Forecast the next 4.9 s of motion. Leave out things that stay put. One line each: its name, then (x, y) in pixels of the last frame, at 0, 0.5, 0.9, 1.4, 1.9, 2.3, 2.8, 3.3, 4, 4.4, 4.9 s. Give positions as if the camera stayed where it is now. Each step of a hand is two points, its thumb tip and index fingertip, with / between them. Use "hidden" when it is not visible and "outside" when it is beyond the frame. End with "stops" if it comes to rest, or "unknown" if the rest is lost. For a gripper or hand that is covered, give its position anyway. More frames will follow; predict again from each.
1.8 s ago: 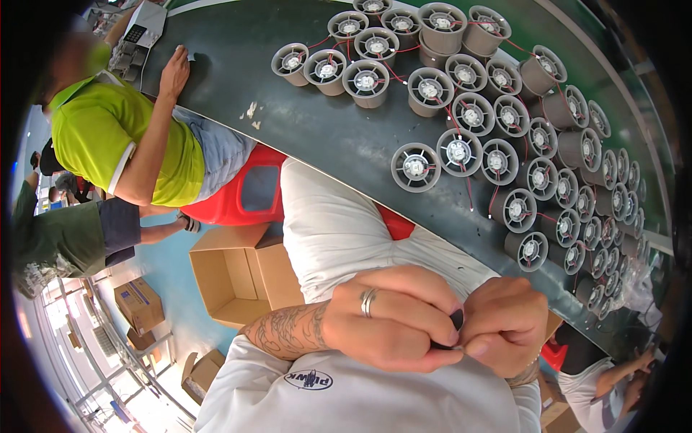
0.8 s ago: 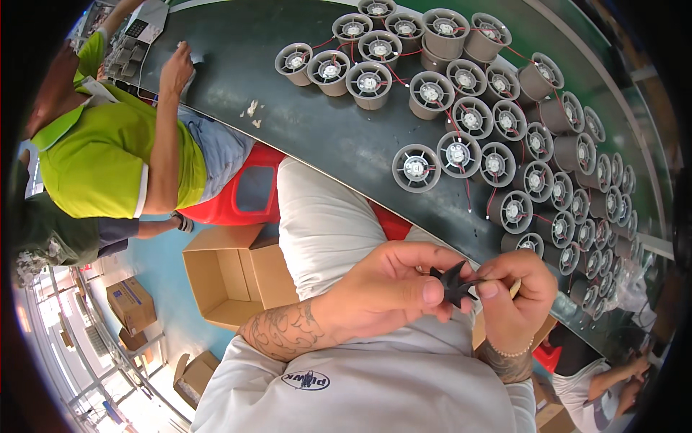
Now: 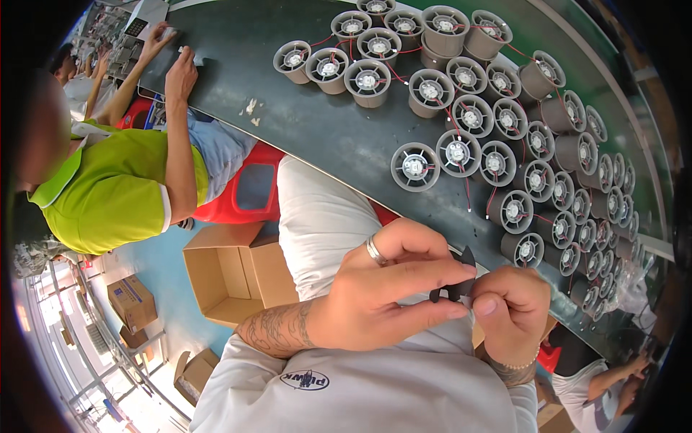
black plastic fan impeller: (457, 284) (454, 289) (453, 294) (448, 305) (441, 312) (440, 299) (445, 298) (449, 309) (451, 321) (443, 280) (415, 230)
small wooden-handled trimming knife: hidden hidden hidden hidden hidden (498, 308) hidden hidden hidden (533, 269) (445, 290)
left hand: (453, 319)/(462, 272) (448, 317)/(456, 282) (447, 323)/(453, 295) (444, 329)/(447, 306) (443, 338)/(443, 322) (435, 319)/(450, 288) (425, 272)/(449, 290) (435, 276)/(452, 310) (446, 288)/(452, 322) (433, 284)/(450, 276) (413, 245)/(425, 225)
right hand: (470, 295)/(472, 299) (465, 302)/(469, 304) (464, 312)/(466, 316) (460, 321)/(464, 325) (457, 339)/(463, 332) (481, 309)/(478, 281) (477, 316)/(465, 276) (472, 321)/(465, 294) (478, 327)/(478, 313) (540, 285)/(517, 270) (435, 284)/(424, 257)

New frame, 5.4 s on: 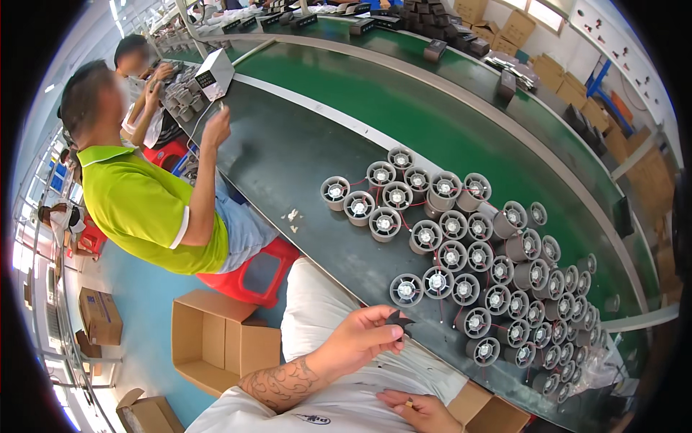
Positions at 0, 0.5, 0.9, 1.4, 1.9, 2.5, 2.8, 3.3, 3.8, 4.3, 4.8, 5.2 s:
black plastic fan impeller: (399, 323) (402, 326) (415, 333) (414, 331) (420, 337) (420, 336) (412, 342) (415, 337) (414, 355) (405, 347) (404, 335) (335, 307)
small wooden-handled trimming knife: (410, 404) hidden hidden hidden (462, 352) (457, 360) (449, 366) (440, 363) (430, 361) (502, 305) (558, 242) (458, 142)
gray cylindrical fan housing: (536, 214) (536, 214) (536, 214) (536, 214) (536, 214) (536, 214) (536, 214) (536, 214) (536, 214) (536, 214) (536, 214) (449, 152)
left hand: (395, 331)/(405, 321) (405, 335)/(406, 319) (404, 338)/(415, 325) (399, 327)/(417, 326) (407, 351)/(419, 330) (401, 342)/(419, 328) (401, 334)/(424, 328) (414, 353)/(422, 327) (417, 368)/(421, 350) (405, 361)/(411, 342) (403, 347)/(411, 335) (337, 313)/(341, 299)
right hand: (400, 405)/(385, 399) (432, 361)/(434, 342) (422, 342)/(425, 338) (419, 343)/(423, 340) (431, 340)/(436, 343) (431, 351)/(433, 347) (425, 351)/(429, 345) (453, 347)/(438, 340) (438, 353)/(432, 363) (473, 367)/(501, 354) (526, 238)/(538, 219) (456, 161)/(464, 143)

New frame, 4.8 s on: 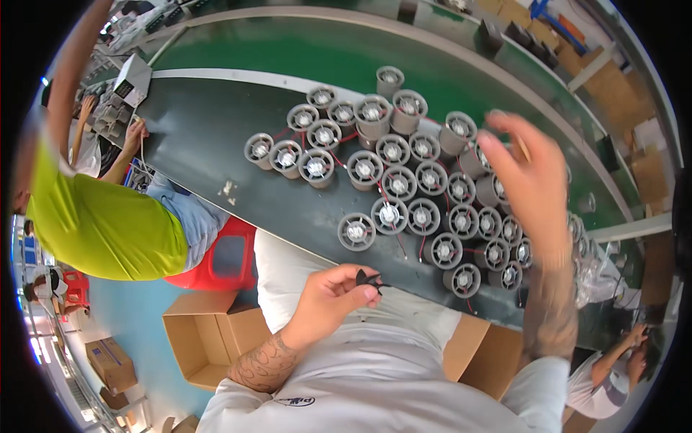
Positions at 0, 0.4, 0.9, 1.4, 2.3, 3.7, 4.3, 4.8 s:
black plastic fan impeller: (370, 283) (291, 269) (308, 171) (350, 242) (403, 293) hidden hidden hidden
small wooden-handled trimming knife: (522, 148) (391, 68) (366, 46) (368, 127) hidden hidden hidden hidden
gray cylindrical fan housing: (389, 81) (386, 79) (325, 99) (318, 213) (380, 275) (377, 52) stops
gray cylindrical fan housing: (543, 159) (543, 159) (543, 159) (543, 159) (543, 159) (441, 74) outside (240, 147)
gray cylindrical fan housing: hidden hidden hidden hidden hidden (516, 140) (557, 142) (301, 261)
left hand: (372, 295)/(377, 281) (294, 275)/(295, 258) (296, 192)/(289, 164) (340, 255)/(327, 232) (374, 311)/(324, 286) (434, 83)/(437, 68) (359, 12)/outside (237, 151)/(231, 147)
right hand: (481, 148)/(493, 126) (392, 87)/(399, 68) (372, 51)/(348, 93) (377, 193)/(350, 185) (425, 268)/(375, 223) (525, 139)/(527, 120) (566, 162)/(565, 127) (324, 273)/(317, 238)

